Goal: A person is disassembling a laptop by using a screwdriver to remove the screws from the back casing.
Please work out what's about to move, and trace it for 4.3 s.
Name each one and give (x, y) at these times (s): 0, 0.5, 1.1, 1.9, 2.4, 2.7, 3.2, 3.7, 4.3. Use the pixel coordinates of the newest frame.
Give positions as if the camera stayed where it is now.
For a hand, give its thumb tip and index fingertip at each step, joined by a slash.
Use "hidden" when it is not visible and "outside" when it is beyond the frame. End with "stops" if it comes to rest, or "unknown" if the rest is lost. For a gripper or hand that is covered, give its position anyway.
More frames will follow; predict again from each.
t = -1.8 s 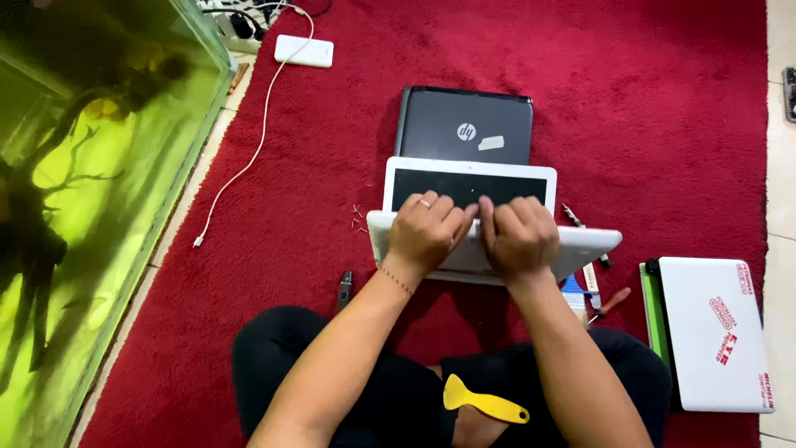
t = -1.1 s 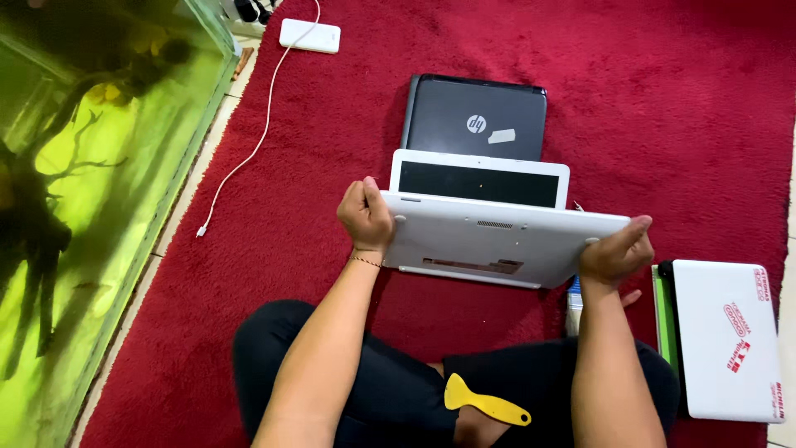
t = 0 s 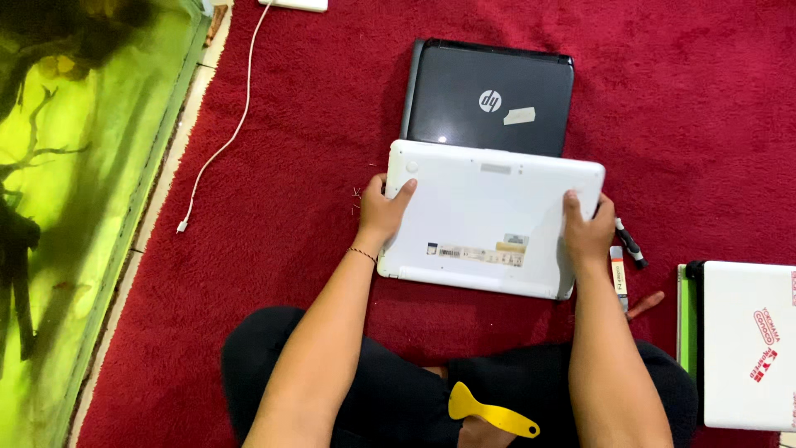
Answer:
white laptop: (489, 220) (517, 226) (591, 139) (480, 249) (466, 257) stops
black and grey screwdriver: (629, 243) (629, 243) (629, 243) (629, 243) (629, 243) (629, 243) (606, 223) (596, 189) (493, 182)
left hand: (414, 183)/(396, 178) (439, 186)/(413, 177) (393, 190)/(369, 189) (415, 240)/(387, 238) (406, 253)/(376, 246) (362, 201)/(359, 202) (366, 169)/(371, 161) (390, 164)/(389, 166) (357, 196)/(357, 189)
right hand: (570, 193)/(592, 194) (475, 221)/(511, 144) (652, 193)/(697, 176) (553, 251)/(573, 257) (537, 264)/(565, 272) (624, 231)/(638, 216) (615, 242)/(625, 239) (622, 204)/(627, 194) (531, 211)/(535, 207)

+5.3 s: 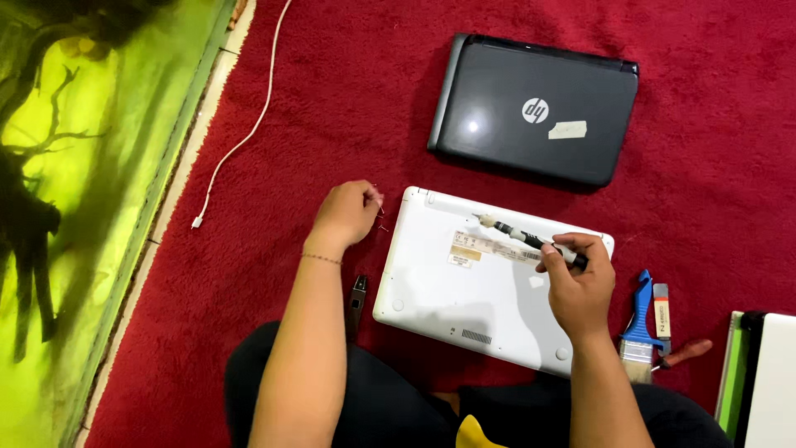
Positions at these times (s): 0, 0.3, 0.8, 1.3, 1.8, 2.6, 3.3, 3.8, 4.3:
black and grey screwdriver: (529, 240) (531, 246) (545, 247) (538, 251) (538, 234) (475, 215) (446, 218) stops
small silver screw: hidden hidden (466, 232) (465, 237) (481, 224) (463, 218) hidden hidden hidden
left hand: (374, 203)/(378, 204) (411, 217)/(419, 217) (455, 230)/(459, 243) (455, 238)/(452, 249) (434, 216)/(443, 209) (444, 242)/(457, 227) (453, 232)/(461, 204) (467, 222)/(474, 166) (473, 217)/(478, 155)
right hand: (550, 247)/(558, 238) (544, 249)/(558, 246) (558, 248)/(574, 248) (549, 252)/(568, 250) (564, 237)/(582, 232) (513, 218)/(521, 208) (488, 228)/(498, 213) (471, 217)/(487, 197) (471, 211)/(493, 194)

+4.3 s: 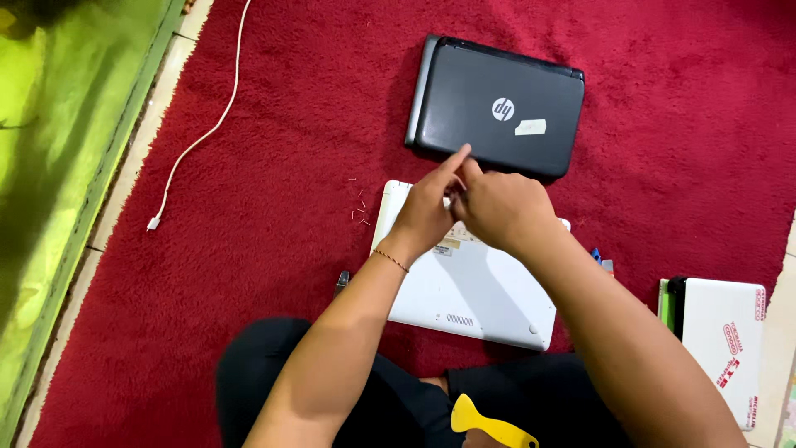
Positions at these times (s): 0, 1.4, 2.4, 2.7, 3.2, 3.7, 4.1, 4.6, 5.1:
black and grey screwdriver: (456, 197) (452, 209) (452, 208) (451, 210) (518, 219) (519, 221) (519, 223) (519, 226) (551, 225)
small silver screw: hidden hidden hidden hidden (461, 200) (461, 199) (462, 201) (464, 206) (494, 215)
left hand: (457, 206)/(464, 147) (433, 216)/(429, 202) (425, 204)/(429, 199) (438, 201)/(444, 196) (452, 208)/(462, 193) (458, 205)/(462, 192) (456, 206)/(463, 193) (457, 213)/(465, 202) (473, 227)/(483, 200)
right hand: (459, 198)/(476, 183) (462, 193)/(485, 195) (465, 207)/(477, 194) (460, 204)/(482, 202) (524, 225)/(540, 217) (522, 226)/(540, 222) (524, 225)/(539, 223) (524, 230)/(539, 225) (560, 231)/(575, 222)

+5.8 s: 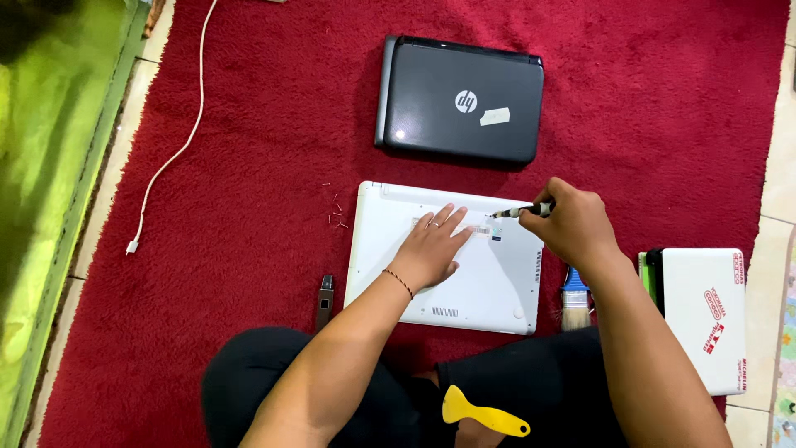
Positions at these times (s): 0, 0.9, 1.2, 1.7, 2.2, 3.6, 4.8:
black and grey screwdriver: (524, 210) (502, 212) (497, 213) (491, 210) (502, 208) stops
left hand: (454, 265)/(468, 231) (407, 215)/(414, 197) (305, 193)/(312, 187) (324, 197)/(333, 198) (333, 200)/(331, 192) (407, 230)/(407, 224) (394, 222)/(400, 215)
right hand: (528, 216)/(540, 205) (513, 213)/(528, 199) (501, 193)/(530, 201) (495, 189)/(526, 193) (499, 211)/(518, 190) (516, 202)/(534, 200) (515, 213)/(526, 201)

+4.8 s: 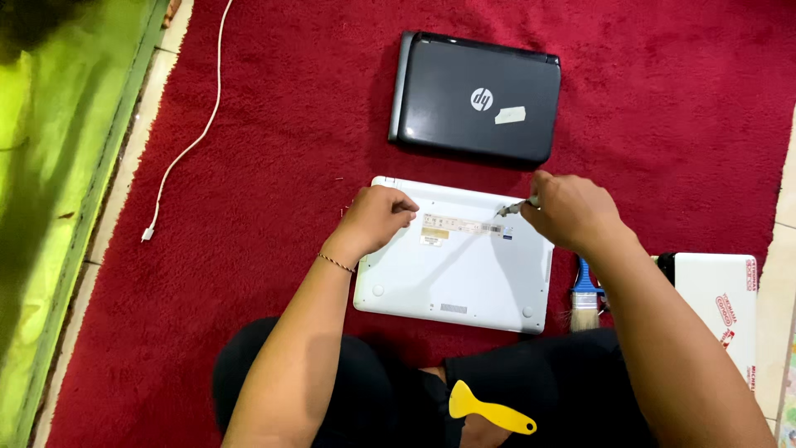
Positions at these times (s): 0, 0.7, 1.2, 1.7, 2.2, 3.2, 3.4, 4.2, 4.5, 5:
black and grey screwdriver: (515, 208) (516, 230) (503, 230) (494, 204) (409, 168) (386, 173) (381, 166) (373, 157) (372, 159) (366, 159)
small silver screw: hidden (450, 195) (436, 198) (422, 188) (375, 182) hidden hidden hidden hidden hidden
left hand: (409, 218)/(415, 210) (429, 190)/(437, 176) (430, 194)/(439, 180) (389, 162)/(387, 146) (363, 197)/(380, 193) (374, 191)/(374, 158) (387, 177)/(383, 128) (394, 177)/(383, 123) (392, 173)/(381, 123) (382, 167)/(377, 122)
right hand: (530, 212)/(541, 200) (525, 236)/(547, 236) (510, 233)/(532, 233) (503, 201)/(522, 195) (416, 170)/(426, 163) (386, 179)/(401, 158) (395, 170)/(403, 162) (381, 164)/(388, 137) (386, 154)/(394, 143) (370, 155)/(392, 149)

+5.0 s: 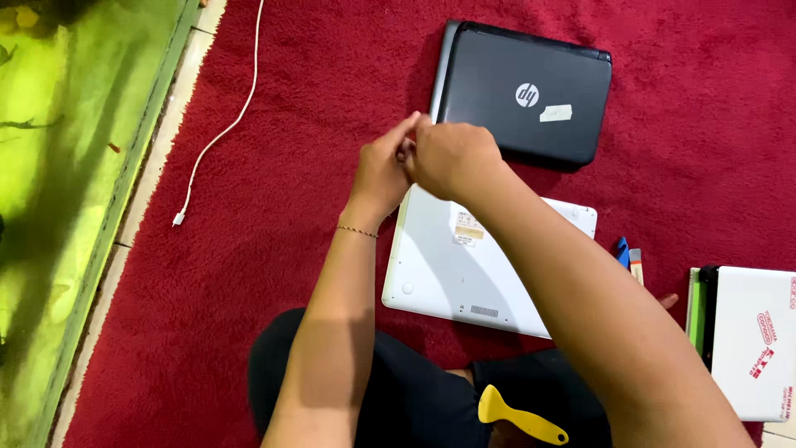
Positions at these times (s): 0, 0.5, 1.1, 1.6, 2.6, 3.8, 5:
black and grey screwdriver: (404, 154) (415, 171) (415, 178) (450, 183) (539, 196) (478, 243) (421, 264)
small silver screw: hidden hidden hidden hidden (449, 174) (424, 248) (390, 271)
left hand: (419, 163)/(417, 116) (428, 175)/(423, 110) (386, 203)/(386, 198) (384, 194)/(385, 194) (442, 177)/(449, 161) (419, 220)/(424, 186) (385, 259)/(383, 252)
right hand: (411, 150)/(432, 145) (428, 149)/(440, 145) (425, 153)/(441, 149) (425, 163)/(433, 148) (549, 195)/(571, 195) (483, 244)/(502, 237) (423, 265)/(435, 256)

